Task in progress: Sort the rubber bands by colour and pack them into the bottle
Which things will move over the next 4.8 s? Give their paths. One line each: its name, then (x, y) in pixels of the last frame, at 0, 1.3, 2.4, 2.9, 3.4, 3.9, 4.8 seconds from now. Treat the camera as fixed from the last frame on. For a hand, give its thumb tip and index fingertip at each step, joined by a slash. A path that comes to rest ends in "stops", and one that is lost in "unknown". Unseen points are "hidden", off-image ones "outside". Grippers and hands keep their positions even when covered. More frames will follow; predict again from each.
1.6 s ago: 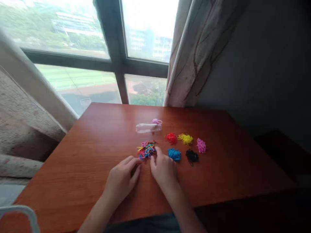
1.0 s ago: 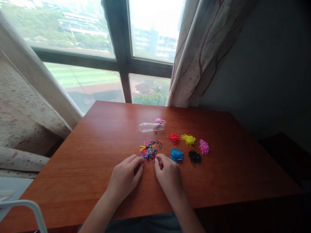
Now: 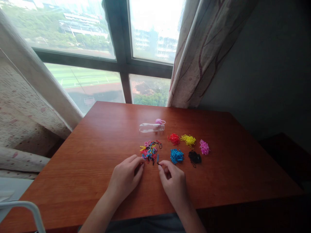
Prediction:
blue rubber band: (158, 157) (158, 157) (163, 155) (172, 151) hidden hidden hidden
left hand: (143, 164)/(145, 166) (142, 163)/(142, 163) (158, 157)/(158, 160) (170, 151)/(170, 154) (141, 163)/(143, 163) stops
right hand: (162, 167)/(158, 167) (166, 167)/(163, 168) (166, 171)/(163, 174) (166, 172)/(164, 176) (164, 170)/(162, 174) (156, 165)/(156, 167) (157, 167)/(154, 168)

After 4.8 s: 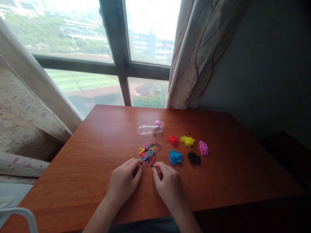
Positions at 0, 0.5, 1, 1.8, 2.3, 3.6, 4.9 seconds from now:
black rubber band: (153, 167) (195, 163) hidden hidden hidden hidden hidden
blue rubber band: hidden hidden hidden hidden (144, 163) (144, 164) (171, 155)
left hand: (141, 167)/(143, 167) (141, 167)/(143, 167) (140, 166)/(142, 165) (138, 163)/(141, 159) (141, 165)/(141, 166) (142, 167)/(142, 167) (168, 157)/(170, 161)
right hand: (156, 169)/(153, 170) (197, 165)/(197, 167) (198, 166)/(198, 168) (161, 172)/(159, 176) (161, 173)/(160, 176) (162, 172)/(159, 175) (164, 175)/(161, 179)

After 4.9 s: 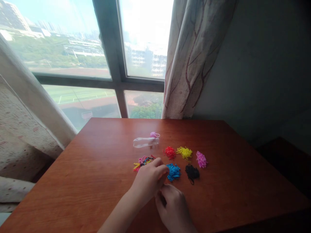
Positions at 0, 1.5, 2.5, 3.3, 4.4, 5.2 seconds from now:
left hand: (166, 173)/(168, 176) (136, 183)/(139, 183) stops
right hand: (161, 193)/(158, 198) (152, 184)/(153, 187) (153, 183)/(150, 187) (152, 184)/(149, 187) (179, 180)/(177, 182) (182, 179)/(180, 178)

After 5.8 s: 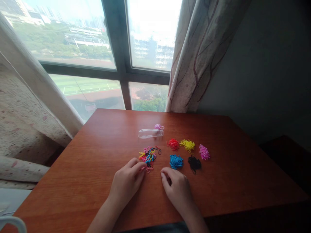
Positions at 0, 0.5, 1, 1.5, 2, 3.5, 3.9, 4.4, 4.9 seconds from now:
red rubber band: hidden hidden hidden hidden (149, 173) (150, 165) (151, 162) (173, 141) hidden
left hand: (143, 169)/(146, 169) (145, 169)/(147, 171) (146, 171)/(146, 173) (145, 170)/(148, 169) (147, 172)/(150, 174) (150, 169)/(150, 169) (149, 165)/(151, 164) (172, 141)/(173, 143) (153, 151)/(155, 151)

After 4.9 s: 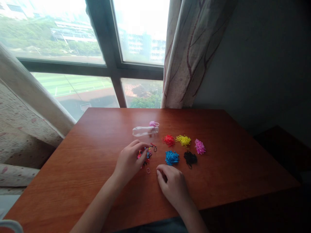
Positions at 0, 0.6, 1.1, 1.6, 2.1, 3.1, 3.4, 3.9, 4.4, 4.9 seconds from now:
pink rubber band: (148, 170) (148, 170) (148, 171) (149, 172) (202, 153) hidden hidden hidden hidden hidden
left hand: (147, 149)/(150, 149) (135, 168)/(138, 167) (134, 167)/(137, 167) (134, 167)/(137, 166) (134, 168)/(137, 167) (134, 169)/(137, 169) (137, 169)/(138, 169) (136, 168)/(138, 168) stops
right hand: (161, 172)/(157, 174) (159, 173)/(154, 175) (153, 172)/(152, 176) (154, 173)/(152, 178) (204, 153)/(204, 154) (161, 172)/(159, 175) (159, 174)/(157, 179) (158, 173)/(156, 177) (149, 168)/(145, 168) (148, 166)/(146, 169)

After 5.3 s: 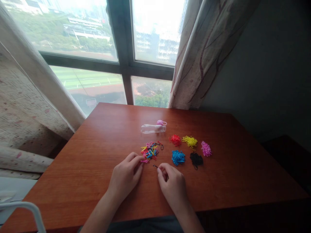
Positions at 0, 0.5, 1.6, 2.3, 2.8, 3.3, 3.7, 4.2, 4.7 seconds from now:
black rubber band: (155, 166) (197, 162) hidden hidden hidden hidden hidden hidden hidden
red rubber band: hidden hidden hidden hidden hidden hidden (145, 160) (149, 157) (175, 136)
left hand: (141, 163)/(145, 162) (142, 163)/(145, 162) (147, 162)/(148, 163) (150, 163)/(152, 164) (145, 163)/(147, 163) (139, 164)/(139, 165) (144, 162)/(144, 164) (147, 159)/(148, 160) (174, 136)/(175, 137)
right hand: (161, 169)/(158, 172) (198, 165)/(198, 167) (173, 169)/(170, 172) (173, 170)/(170, 173) (173, 170)/(170, 172) stops

